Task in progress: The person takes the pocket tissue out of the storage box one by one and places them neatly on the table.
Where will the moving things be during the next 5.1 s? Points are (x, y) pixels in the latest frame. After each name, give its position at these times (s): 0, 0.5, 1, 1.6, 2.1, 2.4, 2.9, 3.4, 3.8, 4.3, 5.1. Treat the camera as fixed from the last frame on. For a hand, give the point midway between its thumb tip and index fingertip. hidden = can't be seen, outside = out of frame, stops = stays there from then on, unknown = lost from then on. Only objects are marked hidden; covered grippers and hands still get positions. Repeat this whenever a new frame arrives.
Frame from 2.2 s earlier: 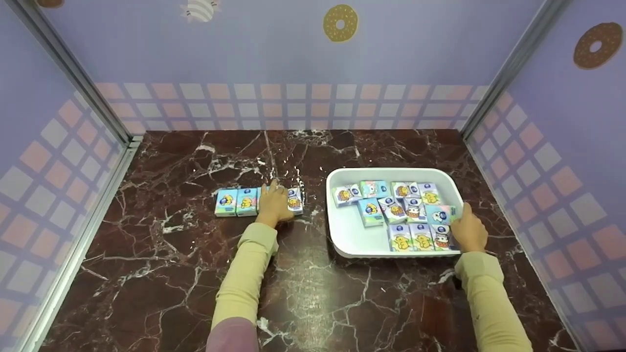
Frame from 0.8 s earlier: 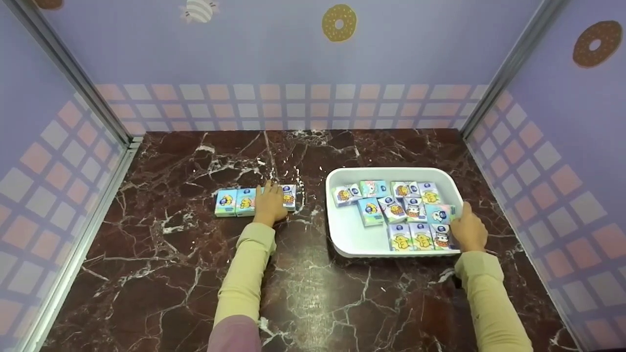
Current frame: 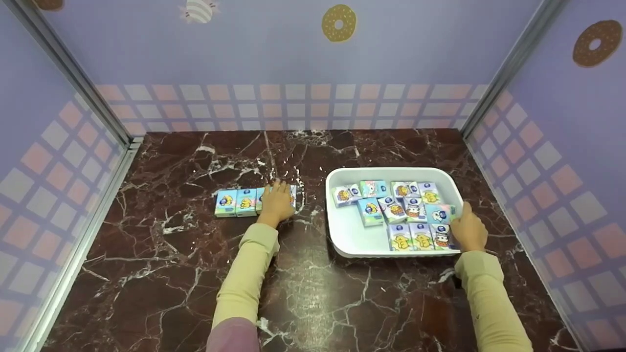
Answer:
left hand: (287, 189) (304, 187) (318, 188) (340, 197) (353, 204) (358, 204) (359, 207) (360, 212) (360, 213) (362, 213) (364, 209)

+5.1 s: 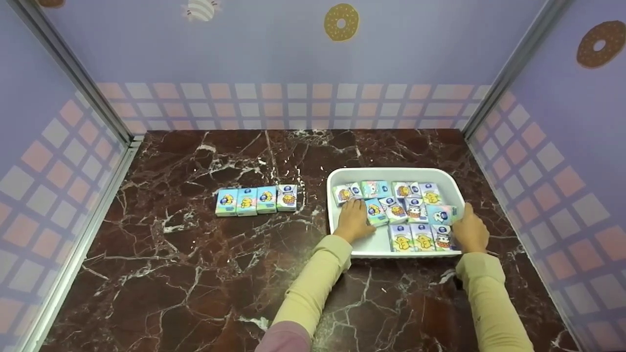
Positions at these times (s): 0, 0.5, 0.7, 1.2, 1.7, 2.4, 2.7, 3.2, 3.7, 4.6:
blue and green tissue pack: (375, 212) (375, 216) (375, 217) (375, 218) (375, 213) (357, 190) (344, 185) (323, 183) (310, 189) (310, 199)
left hand: (365, 210) (364, 213) (364, 215) (364, 218) (362, 211) (345, 190) (334, 185) (314, 181) (302, 185) (302, 195)

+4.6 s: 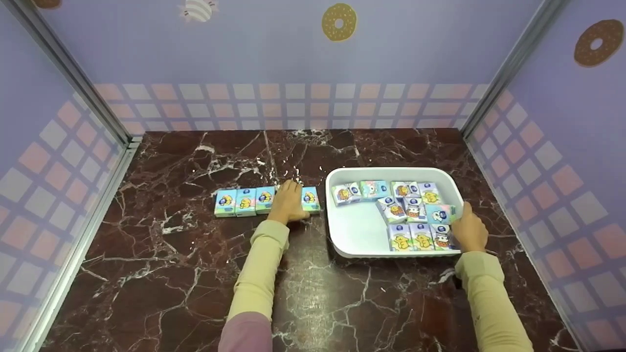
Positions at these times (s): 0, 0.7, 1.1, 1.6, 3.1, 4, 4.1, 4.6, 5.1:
purple tissue pack with orange cartoon: (346, 194) (346, 194) (346, 194) (346, 194) (346, 194) (349, 193) (350, 195) (352, 199) (355, 205)
left hand: (301, 195) (299, 196) (299, 197) (297, 195) (340, 187) (340, 203) (339, 204) (342, 209) (344, 209)

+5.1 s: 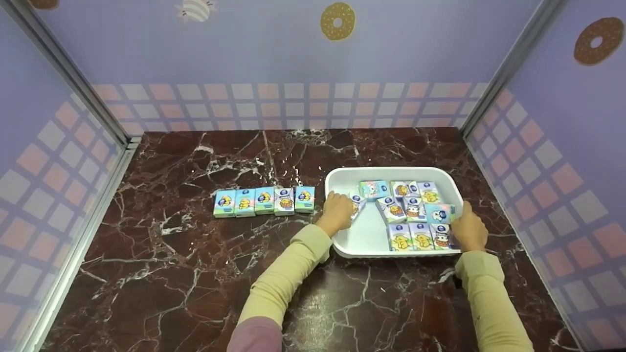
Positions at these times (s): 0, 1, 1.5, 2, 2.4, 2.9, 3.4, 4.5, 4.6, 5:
purple tissue pack with orange cartoon: (354, 205) (357, 211) (359, 212) (362, 217) (360, 208) (343, 189) (315, 190) (309, 216) (309, 217) (307, 222)
left hand: (344, 209) (351, 203) (350, 207) (354, 212) (352, 205) (338, 186) (310, 187) (303, 210) (303, 211) (301, 217)

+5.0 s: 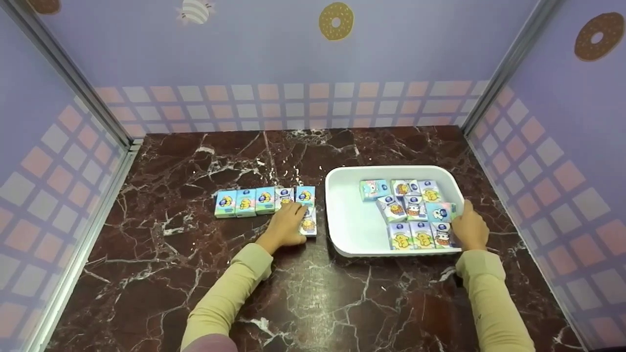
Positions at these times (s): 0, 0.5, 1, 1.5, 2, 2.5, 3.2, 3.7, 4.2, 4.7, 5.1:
left hand: (301, 216) (300, 218) (299, 219) (312, 208) (342, 209) (367, 218) (390, 230) (391, 237) (394, 233) (392, 233) (388, 234)

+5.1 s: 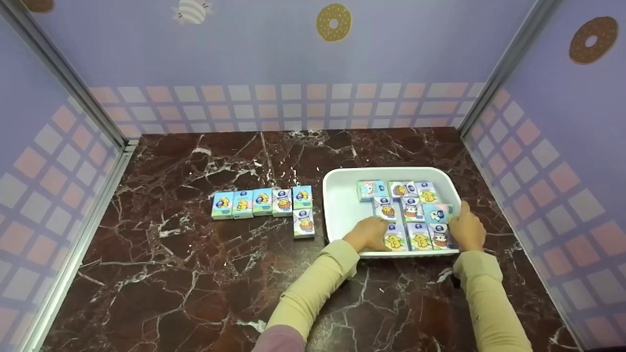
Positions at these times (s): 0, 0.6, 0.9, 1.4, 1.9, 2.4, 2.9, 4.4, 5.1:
purple tissue pack with yellow cartoon: (394, 238) (383, 236) (374, 233) (363, 224) (347, 221) (320, 219) (299, 222) (283, 229) (283, 226)
left hand: (385, 235) (371, 236) (362, 232) (354, 221) (337, 216) (311, 215) (289, 216) (273, 227) (274, 225)

